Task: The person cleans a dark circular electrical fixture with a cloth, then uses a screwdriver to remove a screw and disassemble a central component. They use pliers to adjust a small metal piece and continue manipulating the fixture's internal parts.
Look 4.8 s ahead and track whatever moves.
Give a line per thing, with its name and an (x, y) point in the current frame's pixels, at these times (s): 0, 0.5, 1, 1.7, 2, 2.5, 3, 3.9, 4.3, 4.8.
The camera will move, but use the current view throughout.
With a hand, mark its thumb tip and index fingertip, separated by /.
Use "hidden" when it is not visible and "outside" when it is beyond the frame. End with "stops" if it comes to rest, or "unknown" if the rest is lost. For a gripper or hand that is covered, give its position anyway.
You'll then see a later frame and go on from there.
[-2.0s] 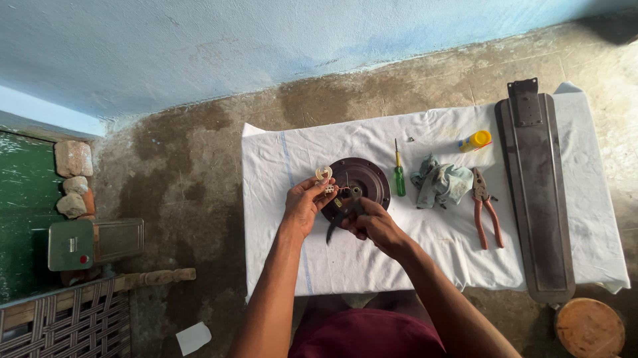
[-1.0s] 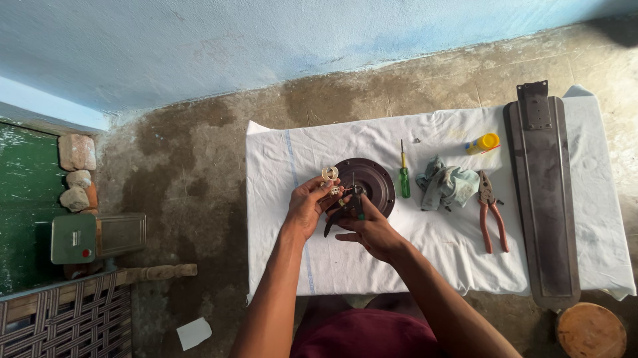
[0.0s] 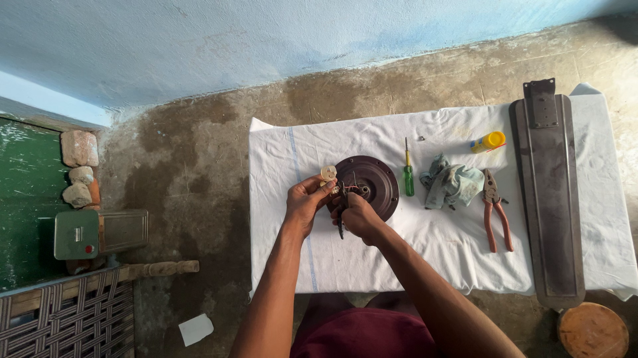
wire stripper with red and black handles: (342, 205) (338, 201) (331, 206) (403, 190) (433, 189) (439, 191) (412, 209) (420, 214) stops
white plastic ring with terminal connector: (330, 178) (326, 180) (315, 178) (377, 173) (412, 178) (412, 194) (419, 202) (433, 219) stops
left hand: (332, 184)/(332, 175) (327, 182)/(330, 177) (313, 180)/(318, 174) (375, 177)/(378, 167) (397, 178)/(397, 169) (348, 199)/(344, 178) (366, 196)/(359, 186) (340, 190)/(340, 180) (347, 199)/(342, 182) (364, 190)/(360, 178)
right hand: (345, 213)/(334, 210) (343, 214)/(332, 204) (340, 219)/(324, 202) (391, 180)/(380, 186) (420, 187)/(412, 187) (418, 195)/(426, 196) (408, 214)/(414, 214) (355, 195)/(362, 185) (357, 198)/(361, 188) (367, 198)/(369, 187)

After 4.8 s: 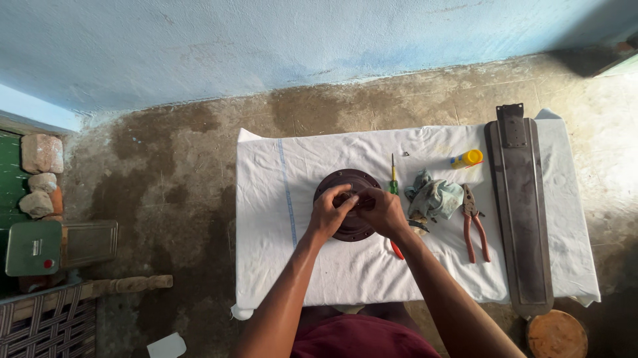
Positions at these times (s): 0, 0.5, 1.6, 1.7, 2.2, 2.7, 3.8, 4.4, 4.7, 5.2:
wire stripper with red and black handles: (403, 231) (403, 231) (403, 231) (403, 231) (403, 231) (403, 231) (403, 231) (403, 231) (410, 230) (418, 220)
left hand: (352, 199)/(347, 187) (349, 199)/(351, 197) (350, 217)/(352, 214) (355, 220)/(356, 216) (341, 206)/(337, 190) (354, 191)/(351, 189) (367, 197)/(372, 196) (367, 193)/(368, 193) (370, 191)/(368, 196) (371, 190)/(370, 192)
right hand: (356, 208)/(357, 197) (356, 204)/(357, 197) (354, 211)/(365, 208) (351, 209)/(362, 209) (358, 208)/(359, 205) (360, 200)/(360, 196) (396, 187)/(394, 185) (399, 225)/(401, 212) (399, 231)/(404, 230) (403, 214)/(385, 220)

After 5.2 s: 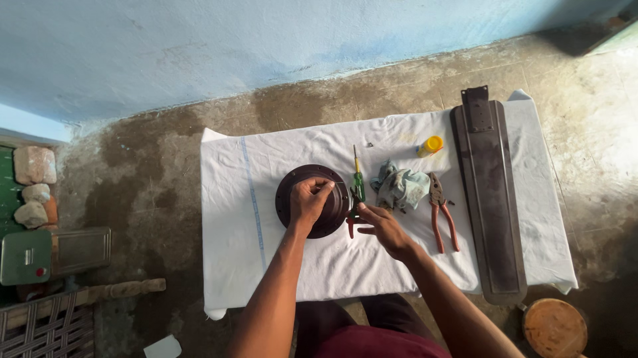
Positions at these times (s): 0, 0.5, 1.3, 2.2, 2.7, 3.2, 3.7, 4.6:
wire stripper with red and black handles: (355, 210) (342, 203) stops
right hand: (363, 205)/(349, 213) (349, 195)/(347, 212) (345, 195)/(351, 210) (342, 195)/(350, 208) (339, 196)/(356, 201) (346, 194)/(346, 205) (342, 194)/(348, 203) (343, 201)/(351, 203)

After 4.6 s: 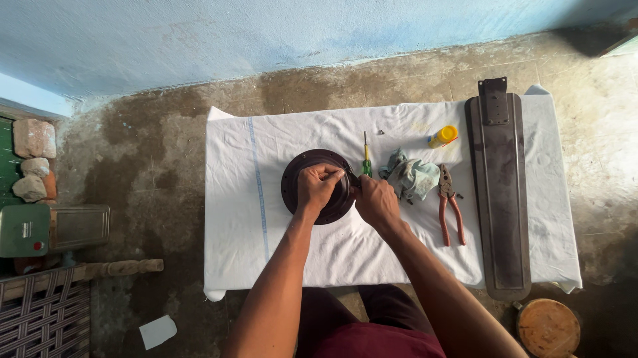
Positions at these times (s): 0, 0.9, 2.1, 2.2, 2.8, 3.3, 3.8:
wire stripper with red and black handles: (356, 185) (358, 178) (355, 182) (354, 182) (357, 182) (355, 178) (404, 145)
right hand: (351, 187)/(359, 189) (361, 182)/(359, 177) (352, 183)/(359, 183) (351, 181)/(360, 184) (357, 178)/(361, 185) (360, 175)/(361, 182) (403, 152)/(409, 163)

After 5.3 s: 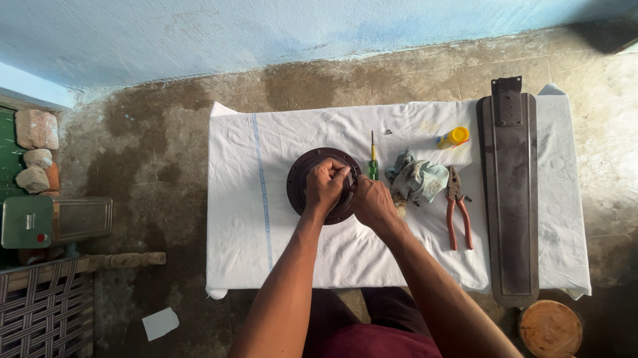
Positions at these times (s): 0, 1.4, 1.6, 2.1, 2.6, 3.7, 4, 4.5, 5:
wire stripper with red and black handles: (355, 184) (352, 181) (398, 172) (377, 177) (372, 180) (362, 189) (368, 188) (350, 184) (355, 182)
left hand: (346, 167)/(343, 172) (344, 168)/(343, 168) (327, 170)/(327, 169) (327, 169)/(334, 167) (341, 176)/(339, 166) (326, 180)/(324, 171) (320, 181)/(323, 171) (329, 179)/(324, 171) (334, 179)/(335, 177)
right hand: (356, 187)/(361, 192) (353, 178)/(357, 185) (411, 168)/(420, 174) (377, 180)/(382, 186) (378, 187)/(377, 186) (359, 192)/(364, 195) (363, 192)/(367, 188) (334, 184)/(337, 179) (341, 184)/(345, 184)

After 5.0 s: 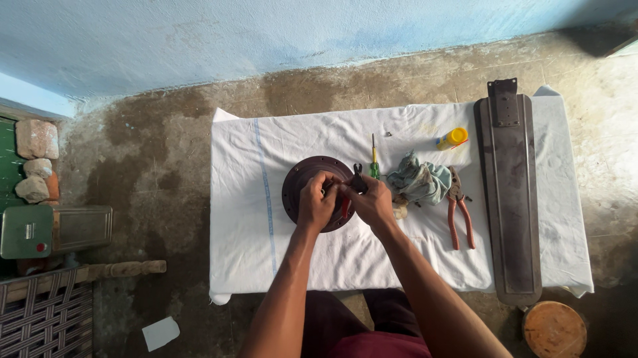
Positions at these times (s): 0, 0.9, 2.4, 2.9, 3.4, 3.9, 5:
wire stripper with red and black handles: (356, 186) (355, 180) (349, 193) (347, 193) stops
left hand: (335, 183)/(336, 181) (334, 186)/(324, 175) (335, 185)/(323, 173) (334, 185)/(324, 176) (334, 181)/(324, 174) (333, 183)/(324, 175) (337, 181)/(329, 174)
right hand: (342, 188)/(346, 188) (342, 182)/(347, 183) (347, 197)/(354, 193) (343, 191)/(357, 196) (344, 187)/(353, 191) stops

